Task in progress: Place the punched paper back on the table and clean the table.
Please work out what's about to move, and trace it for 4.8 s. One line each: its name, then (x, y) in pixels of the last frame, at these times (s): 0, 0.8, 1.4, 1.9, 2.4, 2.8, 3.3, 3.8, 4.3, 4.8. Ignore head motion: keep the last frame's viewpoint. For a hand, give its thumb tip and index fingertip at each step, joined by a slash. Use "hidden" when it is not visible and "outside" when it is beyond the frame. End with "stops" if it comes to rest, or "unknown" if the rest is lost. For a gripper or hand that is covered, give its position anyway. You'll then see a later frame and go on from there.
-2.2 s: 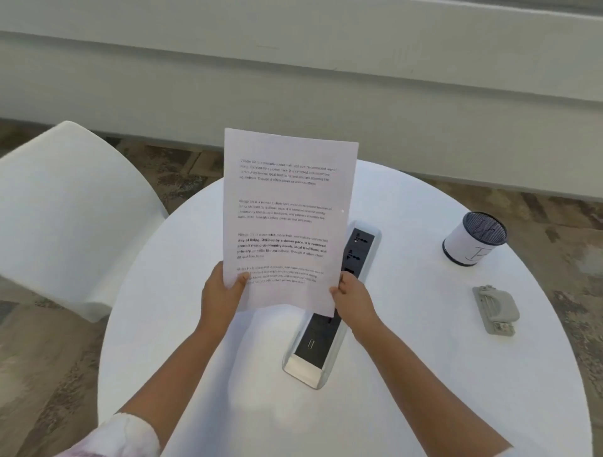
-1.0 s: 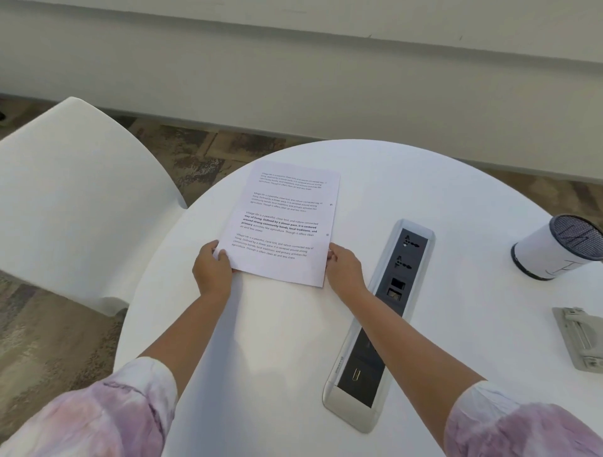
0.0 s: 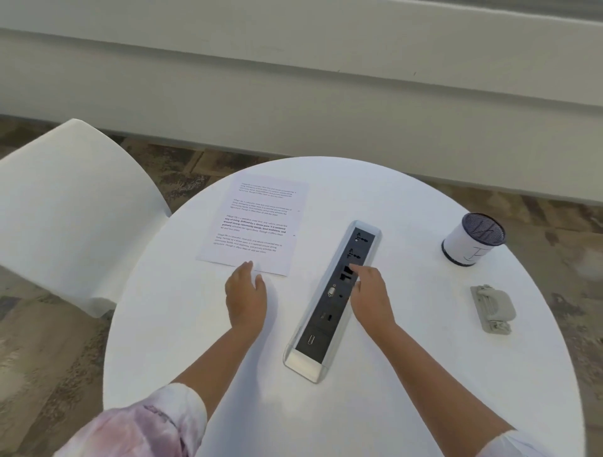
left hand: (255, 276)/(248, 263) (365, 348)/(364, 319) (376, 353)/(384, 334) (379, 345)/(383, 324) stops
right hand: (361, 282)/(350, 263) (478, 373)/(459, 339) (470, 374)/(469, 352) (440, 376)/(446, 366) (443, 374)/(440, 369) (447, 368)/(442, 368) (491, 245)/(486, 247) (491, 226)/(486, 229) (473, 264)/(469, 263) (459, 339)/(460, 333)

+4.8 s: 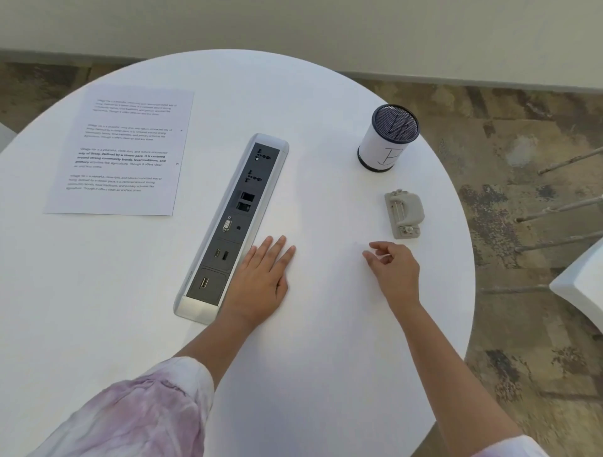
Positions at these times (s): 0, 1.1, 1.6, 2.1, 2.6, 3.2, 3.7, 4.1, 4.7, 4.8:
right hand: (368, 252)/(370, 245) (367, 253)/(369, 247) (367, 249)/(366, 251) (376, 240)/(370, 245) (417, 143)/(405, 156) (410, 116)/(404, 120) (380, 196)/(378, 195) (361, 250)/(363, 244) (361, 248)/(359, 250) (362, 247)/(362, 249)

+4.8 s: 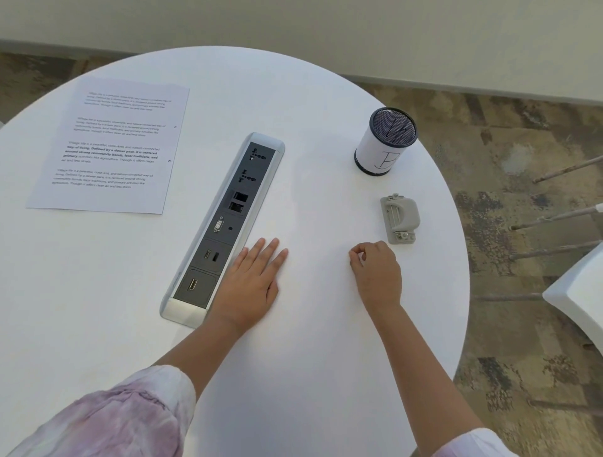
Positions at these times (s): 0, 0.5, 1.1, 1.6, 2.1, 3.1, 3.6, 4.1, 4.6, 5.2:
right hand: (357, 251)/(356, 254) (384, 233)/(386, 239) (358, 257)/(359, 253) (365, 242)/(362, 245) (409, 120)/(403, 126) (377, 243)/(375, 243) (361, 241)/(362, 243) (362, 242)/(362, 246) (379, 187)/(377, 190) (403, 124)/(399, 140)

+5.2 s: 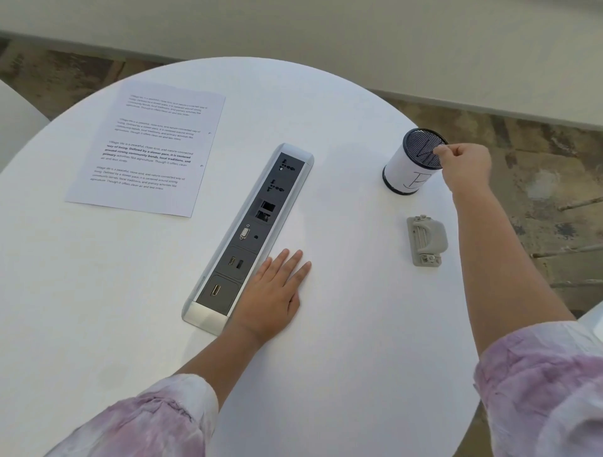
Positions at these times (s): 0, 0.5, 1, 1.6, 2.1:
left hand: (292, 290)/(303, 267) (293, 290)/(304, 267) (297, 290)/(306, 260) (171, 311)/(170, 283) (167, 320)/(168, 282)
right hand: (439, 146)/(433, 162) (412, 181)/(403, 174) (325, 275)/(334, 249) (272, 311)/(298, 273) (276, 315)/(301, 279)

